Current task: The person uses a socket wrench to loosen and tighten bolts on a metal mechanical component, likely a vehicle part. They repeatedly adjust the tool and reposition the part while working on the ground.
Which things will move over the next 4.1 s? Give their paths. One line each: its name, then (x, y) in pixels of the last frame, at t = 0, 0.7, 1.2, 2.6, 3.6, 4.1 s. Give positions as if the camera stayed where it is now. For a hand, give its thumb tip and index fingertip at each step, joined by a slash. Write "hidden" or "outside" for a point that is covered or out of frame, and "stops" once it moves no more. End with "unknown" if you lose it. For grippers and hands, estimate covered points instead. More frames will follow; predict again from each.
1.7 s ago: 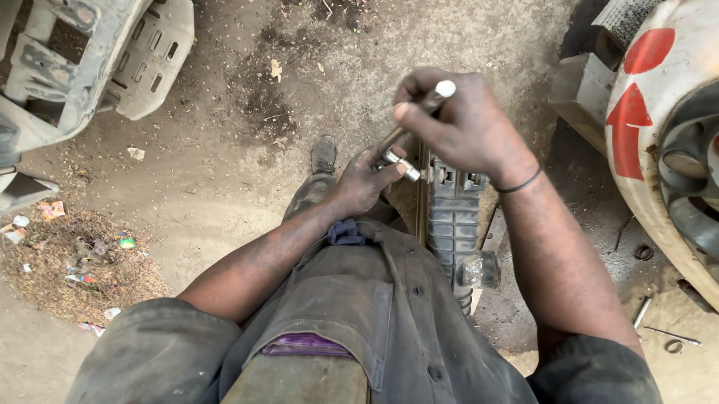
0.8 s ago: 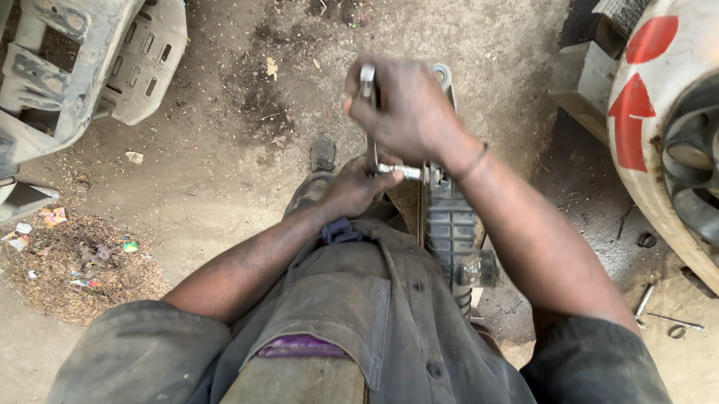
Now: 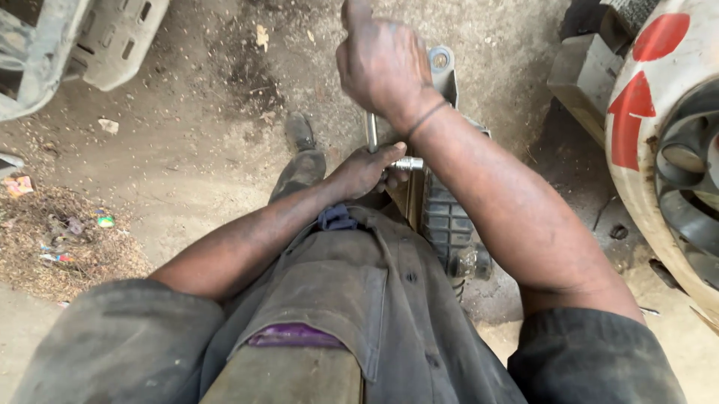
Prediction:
L-shaped socket wrench: (371, 129) (378, 109) (381, 103) (395, 145) (380, 151) (380, 147)
screwdriver: hidden hidden hidden (519, 186) (510, 222) (500, 219)
left hand: (402, 150)/(404, 170) (387, 120)/(381, 123) (391, 124)/(365, 102) (378, 78)/(382, 115) (362, 65)/(376, 103) (362, 65)/(375, 100)
right hand: (355, 49)/(360, 26) (374, 36)/(386, 10) (368, 175)/(377, 157) (555, 213)/(542, 198) (556, 238)/(552, 238) (533, 248)/(521, 246)

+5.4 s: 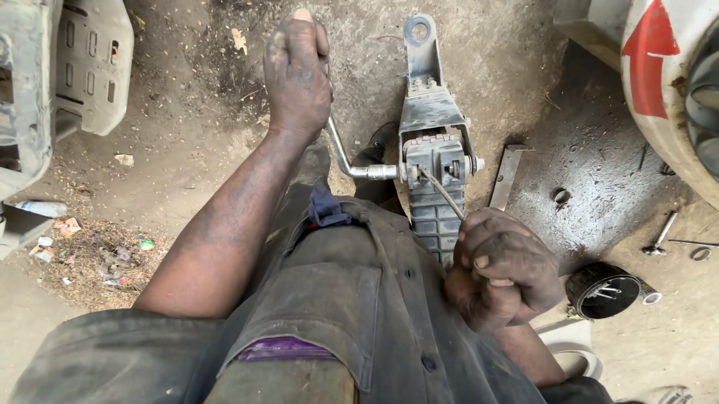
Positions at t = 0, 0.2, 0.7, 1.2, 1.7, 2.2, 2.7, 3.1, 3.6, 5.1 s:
L-shaped socket wrench: (334, 135) (336, 135) (335, 133) (343, 135) (357, 136) (373, 173) (377, 186) (350, 193) (331, 216) (321, 233)
screwdriver: (461, 215) (463, 215) (458, 215) (469, 212) (481, 202) (502, 205) (519, 220) (457, 244) (431, 240) (427, 245)
left hand: (298, 22)/(320, 58) (307, 24)/(324, 54) (308, 21)/(322, 51) (317, 35)/(325, 27) (348, 69)/(357, 84) (396, 132)/(404, 135) (377, 177)/(400, 200) (359, 231)/(358, 213) (349, 274)/(352, 221) (326, 231)/(341, 207)
right hand: (495, 268)/(482, 268) (502, 263)/(489, 263) (485, 276)/(475, 273) (504, 274)/(493, 277) (506, 255)/(508, 268) (523, 269)/(520, 276) (578, 259)/(561, 256) (507, 257)/(493, 248) (480, 247)/(466, 240) (470, 254)/(458, 251)

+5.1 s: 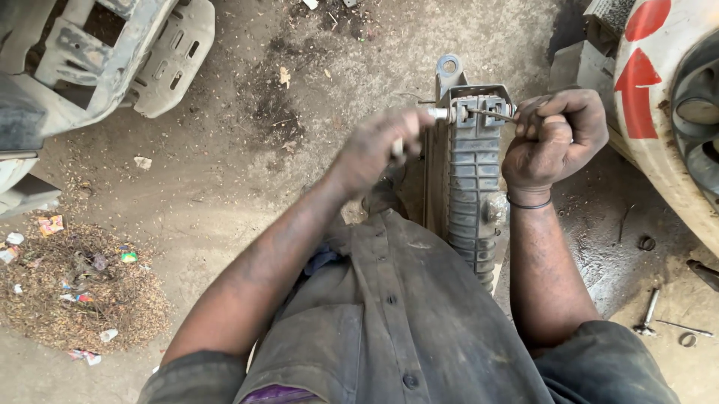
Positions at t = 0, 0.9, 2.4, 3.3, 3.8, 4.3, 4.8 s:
L-shaped socket wrench: (402, 137) (406, 127) (400, 95) (446, 111) (450, 105) (449, 108) (445, 109)
screwdriver: (515, 119) (538, 96) (555, 101) (605, 97) (631, 128) (559, 163) (568, 166)
left hand: (412, 127)/(423, 115) (416, 110)/(421, 129) (431, 118)/(432, 113) (463, 112)/(460, 137) (464, 109)/(462, 126) (465, 112)/(459, 134) (467, 116)/(455, 129)
right hand: (557, 118)/(546, 116) (575, 101)/(564, 107) (596, 99)/(583, 100) (613, 101)/(600, 96) (628, 109)/(614, 111) (552, 107)/(542, 126) (551, 110)/(543, 123)

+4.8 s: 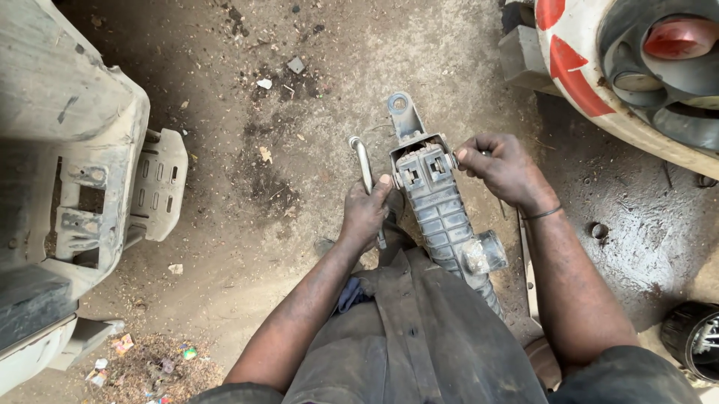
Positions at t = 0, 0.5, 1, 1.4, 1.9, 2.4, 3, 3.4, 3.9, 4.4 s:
L-shaped socket wrench: (367, 180) (367, 178) (372, 178) (369, 180) (370, 180) (372, 181) (377, 171) stops
screwdriver: (499, 200) (492, 187) (497, 192) (501, 196) (506, 201) (499, 197) (492, 193) (493, 193) (489, 194) hidden
left hand: (389, 179)/(386, 192) (386, 181)/(386, 180) (386, 178)/(393, 190) (385, 180)/(387, 187) (387, 180)/(388, 187) (388, 182)/(389, 189) (394, 169)/(403, 183) (396, 176)/(400, 187) (395, 175)/(400, 176) (391, 171)/(400, 177)
right hand: (460, 153)/(462, 163) (461, 161)/(461, 152) (456, 151)/(465, 165) (460, 154)/(465, 169) (458, 152)/(463, 166) (457, 148)/(458, 162) (466, 155)/(465, 154) (473, 150)/(470, 153) (469, 157)/(465, 150) (470, 158)/(466, 146)

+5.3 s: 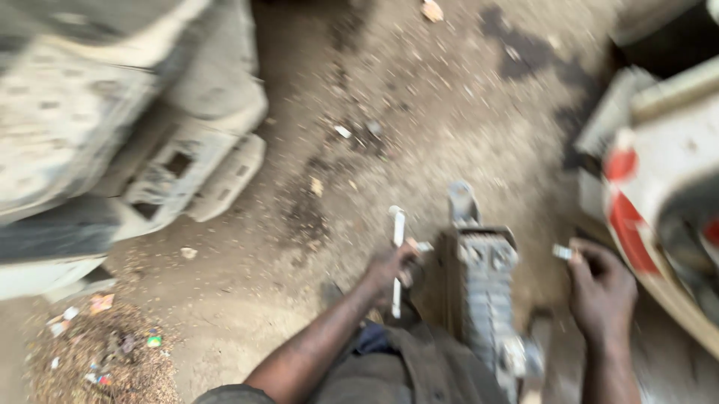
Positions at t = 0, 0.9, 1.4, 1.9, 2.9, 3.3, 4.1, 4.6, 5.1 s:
L-shaped socket wrench: (398, 247) (261, 185) (35, 91) (86, 118) (376, 264) (351, 253) (482, 345) (539, 397) outside
radiator with metal frame: (483, 309) (483, 309) (483, 309) (483, 309) (485, 385) outside outside outside outside
screwdriver: hidden hidden hidden hidden (540, 266) outside hidden hidden hidden
short bolt with washer: (422, 247) (288, 176) hidden hidden hidden hidden hidden hidden hidden
left hand: (416, 247)/(420, 256) (281, 190)/(275, 182) (46, 76)/(58, 81) (101, 131)/(70, 134) (382, 275)/(372, 284) (361, 260)/(350, 269) (488, 369)/(480, 352) outside/(548, 387) outside

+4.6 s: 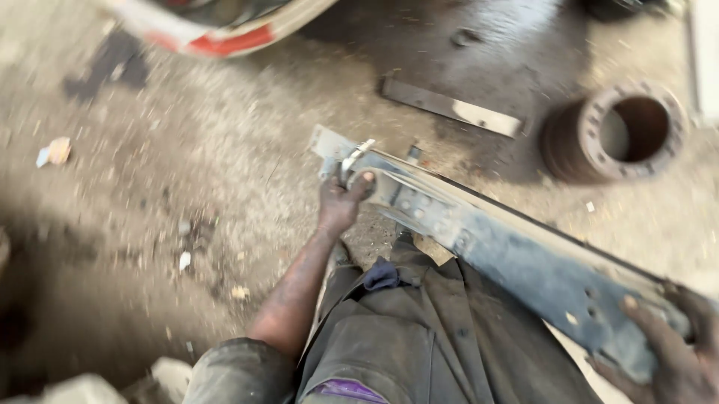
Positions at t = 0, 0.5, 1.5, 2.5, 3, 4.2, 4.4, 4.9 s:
L-shaped socket wrench: (345, 171) (350, 153) (570, 262) (635, 303) (427, 206) (418, 154) (415, 148) (431, 141)
radiator with metal frame: (506, 258) (522, 291) (600, 323) (617, 308) (516, 271) (531, 231) (504, 212) (504, 212)
left hand: (367, 174)/(346, 156) (375, 159)/(373, 155) (578, 283)/(568, 272) (655, 345)/(621, 321) (443, 213)/(434, 213) (432, 145)/(421, 156) (425, 139)/(417, 153) (448, 137)/(452, 142)
right hand: (590, 342)/(627, 294) (530, 390)/(573, 344) outside outside (589, 356)/(579, 336) (617, 293)/(600, 282) (557, 158)/(563, 146) (445, 104)/(439, 102)

